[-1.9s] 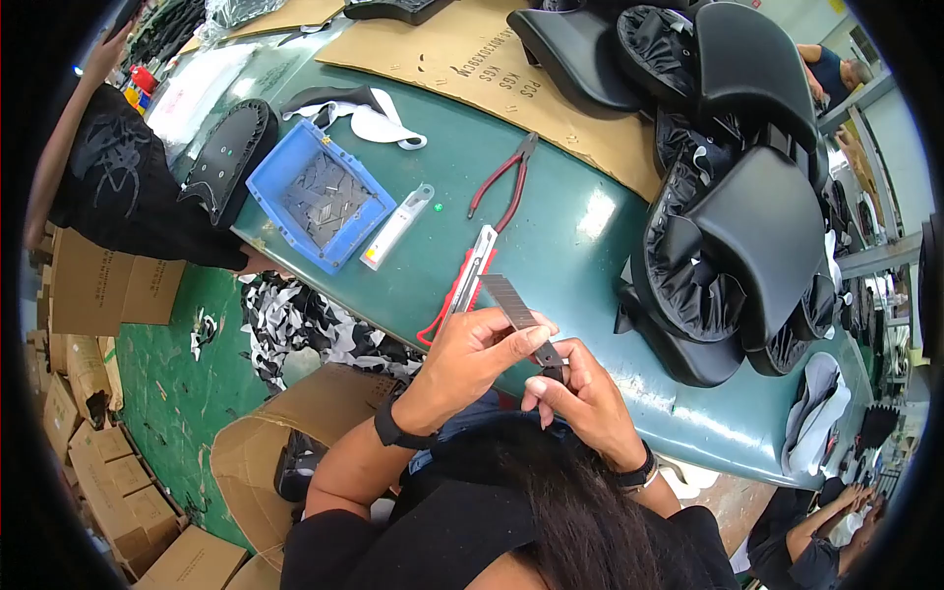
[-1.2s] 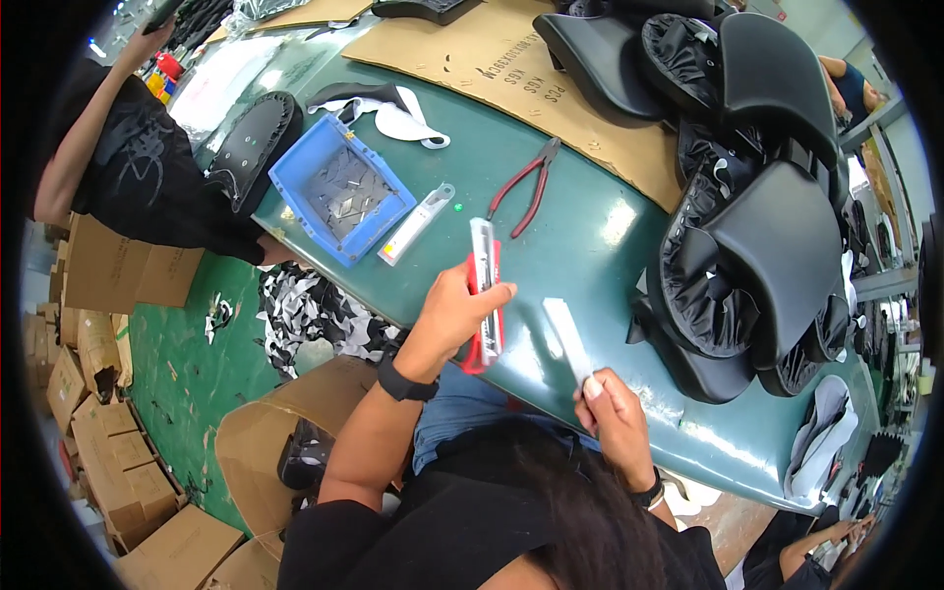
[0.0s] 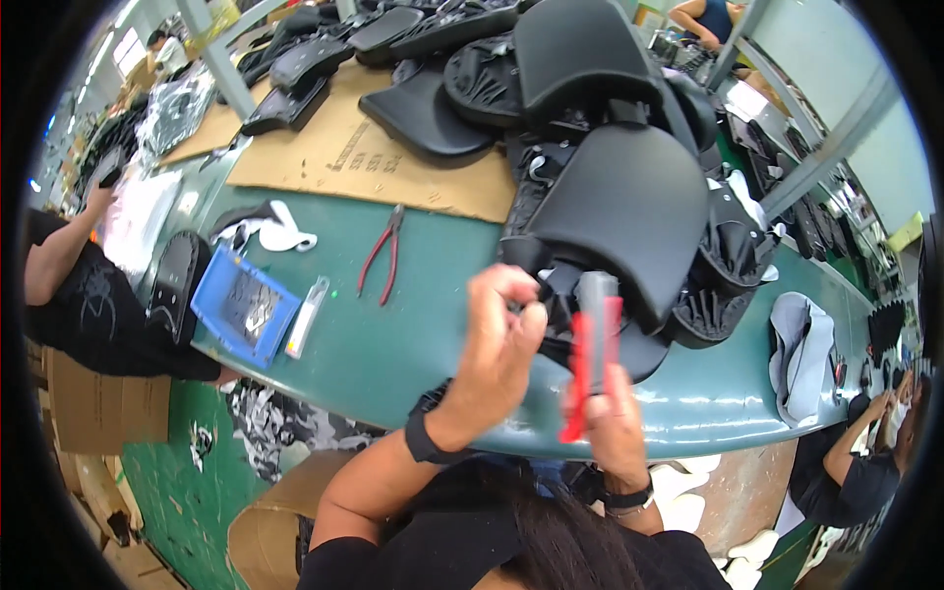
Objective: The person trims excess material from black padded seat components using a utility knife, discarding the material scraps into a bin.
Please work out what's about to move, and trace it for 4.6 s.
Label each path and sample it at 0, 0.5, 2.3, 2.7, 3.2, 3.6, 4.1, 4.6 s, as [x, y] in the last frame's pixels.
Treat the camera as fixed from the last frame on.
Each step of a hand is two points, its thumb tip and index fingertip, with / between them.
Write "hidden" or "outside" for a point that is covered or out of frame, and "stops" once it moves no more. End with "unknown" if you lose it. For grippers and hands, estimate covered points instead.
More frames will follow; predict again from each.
red utility knife: [593, 351] [691, 290] [515, 375] [507, 379] [544, 424] [524, 406] [532, 440] [526, 435]
black padded seat: [619, 214] [614, 194] [416, 389] [430, 391] [423, 379] [435, 406] [410, 375] [393, 369]
left hand: [532, 311]/[529, 279] [554, 229]/[522, 172] [444, 470]/[444, 439] [472, 436]/[476, 402] [444, 424]/[466, 391] [462, 410]/[452, 399] [402, 395]/[367, 383] [416, 340]/[408, 353]
right hand: [584, 396]/[575, 356] [658, 308]/[668, 282] [520, 404]/[524, 372] [544, 415]/[519, 372] [571, 461]/[544, 427] [567, 432]/[536, 400] [555, 477]/[532, 437] [541, 467]/[533, 421]

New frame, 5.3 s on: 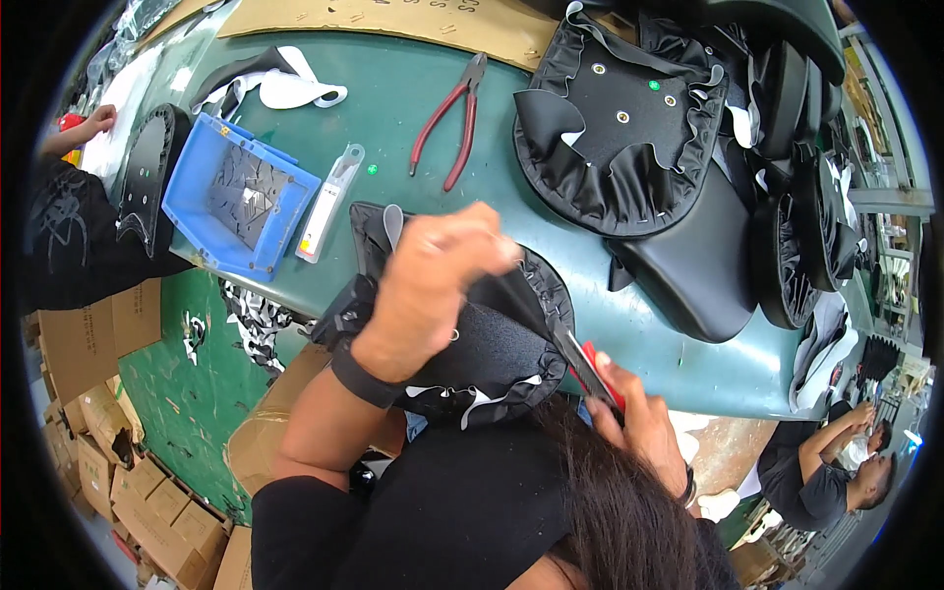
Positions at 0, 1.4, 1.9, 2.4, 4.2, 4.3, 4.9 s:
red utility knife: [594, 378] [606, 323] [599, 310] [628, 361] [611, 314] [607, 308] [585, 368]
black padded seat: [475, 332] [518, 321] [523, 319] [515, 319] [456, 299] [456, 295] [460, 286]
left hand: [504, 255]/[480, 271] [565, 319]/[556, 321] [554, 330]/[538, 328] [593, 332]/[564, 309] [584, 269]/[547, 267] [588, 262]/[549, 267] [554, 320]/[515, 289]
right hand: [591, 408]/[603, 350] [636, 371]/[618, 325] [628, 358]/[612, 310] [624, 386]/[630, 335] [604, 341]/[618, 291] [597, 339]/[617, 289] [590, 396]/[579, 352]

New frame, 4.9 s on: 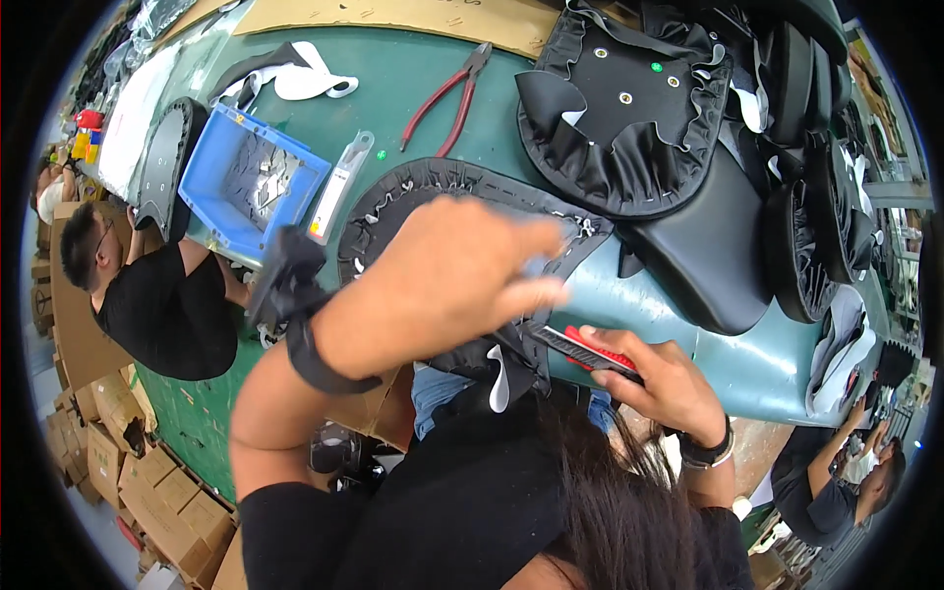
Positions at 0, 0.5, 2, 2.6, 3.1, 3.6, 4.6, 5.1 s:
red utility knife: [593, 354] [574, 415] [590, 377] [641, 284] [697, 170] [692, 284] [654, 372] [629, 366]
black padded seat: [465, 265] [470, 275] [473, 362] [479, 346] outside outside hidden hidden
black padded seat: [624, 106] [624, 106] [624, 106] [624, 106] [625, 102] [556, 273] [522, 317] [527, 313]
left hand: [558, 297]/[518, 266] [512, 309]/[480, 299] [113, 301]/[161, 345] [415, 375]/[413, 314] [426, 402]/[426, 357] [467, 291]/[467, 296] [550, 364]/[573, 319] [583, 348]/[544, 355]
right hand: [597, 384]/[586, 338] [578, 447]/[580, 394] [575, 415]/[600, 358] [609, 309]/[623, 276] [680, 182]/[677, 156] [656, 300]/[672, 259] [669, 401]/[636, 359] [649, 408]/[631, 356]

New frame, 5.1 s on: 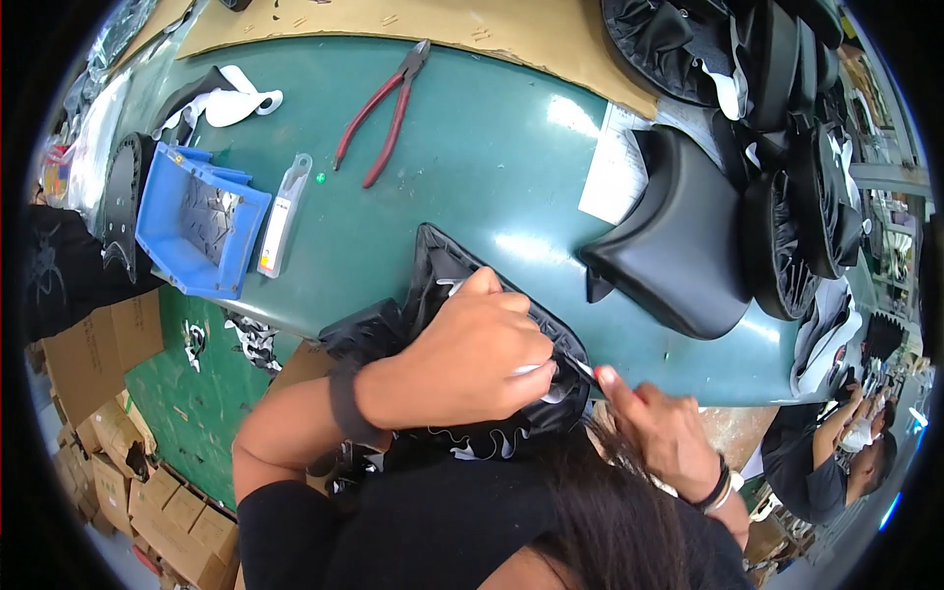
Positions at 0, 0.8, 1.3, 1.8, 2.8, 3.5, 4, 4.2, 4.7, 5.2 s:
red utility knife: [597, 378] [598, 357] [585, 331] [581, 338] [601, 414] [584, 360] [566, 340] [563, 400] [583, 378] [581, 322]
black padded seat: [479, 347] [425, 366] [429, 339] [423, 332] [431, 376] [415, 371] [416, 362] [410, 373] [391, 342] [413, 385]
left hand: [545, 370]/[503, 382] [545, 283]/[515, 285] [465, 237]/[437, 234] [255, 121]/[310, 155] [532, 317]/[505, 334] [527, 272]/[482, 303] [551, 250]/[507, 275] [436, 176]/[450, 217] [496, 325]/[441, 314] [456, 337]/[425, 331]
right hand: [621, 417]/[599, 370] [614, 394]/[612, 345] [596, 370]/[595, 316] [587, 365]/[581, 310] [607, 432]/[607, 387] [585, 387]/[589, 336] [558, 368]/[570, 317] [565, 409]/[559, 359] [582, 409]/[573, 356] [614, 351]/[594, 310]

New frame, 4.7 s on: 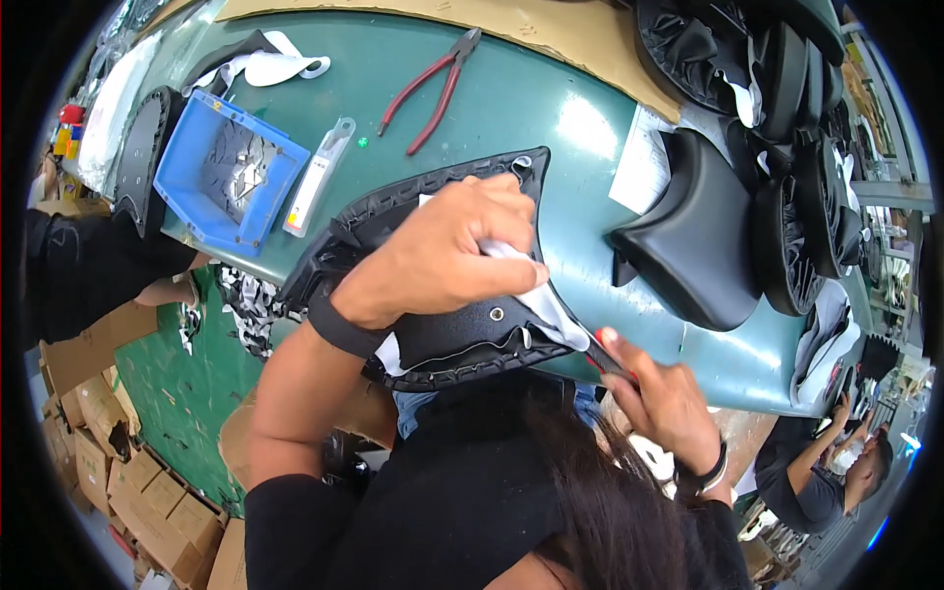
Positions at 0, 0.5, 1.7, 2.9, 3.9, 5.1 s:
red utility knife: [605, 357] [603, 303] [622, 308] [583, 364] [688, 275] [647, 319]
black padded seat: [443, 280] [458, 339] [457, 324] [474, 341] [396, 69] outside
black padded seat: [696, 236] [696, 236] [696, 236] [696, 236] [696, 236] [526, 271]
left hand: [534, 287]/[481, 272] [490, 300]/[457, 296] [549, 302]/[515, 302] [339, 383]/[304, 338] [275, 161]/[313, 123] [442, 274]/[458, 280]
right hand: [602, 390]/[596, 334] [634, 332]/[616, 291] [615, 333]/[623, 276] [569, 393]/[583, 340] [649, 285]/[673, 251] [629, 321]/[642, 291]

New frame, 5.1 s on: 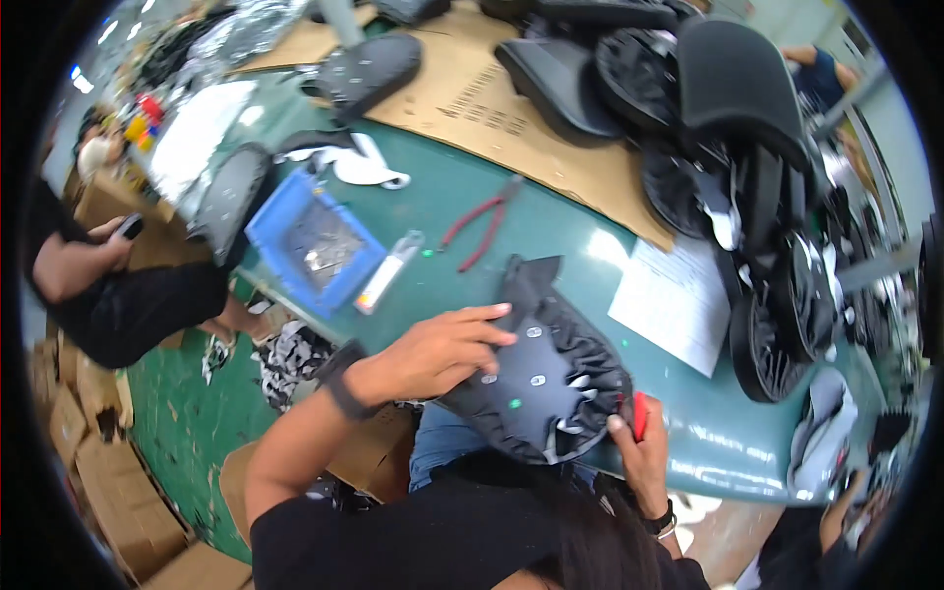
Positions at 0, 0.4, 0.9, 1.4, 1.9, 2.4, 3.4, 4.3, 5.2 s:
red utility knife: [637, 417] [639, 389] [621, 407] [619, 435] [611, 422] [610, 426] [605, 432] [603, 397] [611, 437]
black padded seat: [538, 369] [529, 375] [518, 367] [531, 368] [524, 372] [526, 354] [520, 363] [505, 355] [534, 361]
left hand: [475, 363]/[486, 369] [547, 413]/[572, 383] [553, 415]/[558, 388] [553, 416]/[553, 405] [547, 417]/[536, 402] [551, 354]/[523, 341] [542, 298]/[512, 311] [556, 377]/[544, 359] [570, 328]/[538, 342]
right hand: [621, 418]/[635, 394] [639, 401]/[645, 364] [634, 439]/[602, 394] [629, 462]/[625, 418] [626, 454]/[622, 406] [621, 454]/[616, 411] [603, 450]/[617, 405] [608, 427]/[611, 379] [614, 460]/[625, 417]

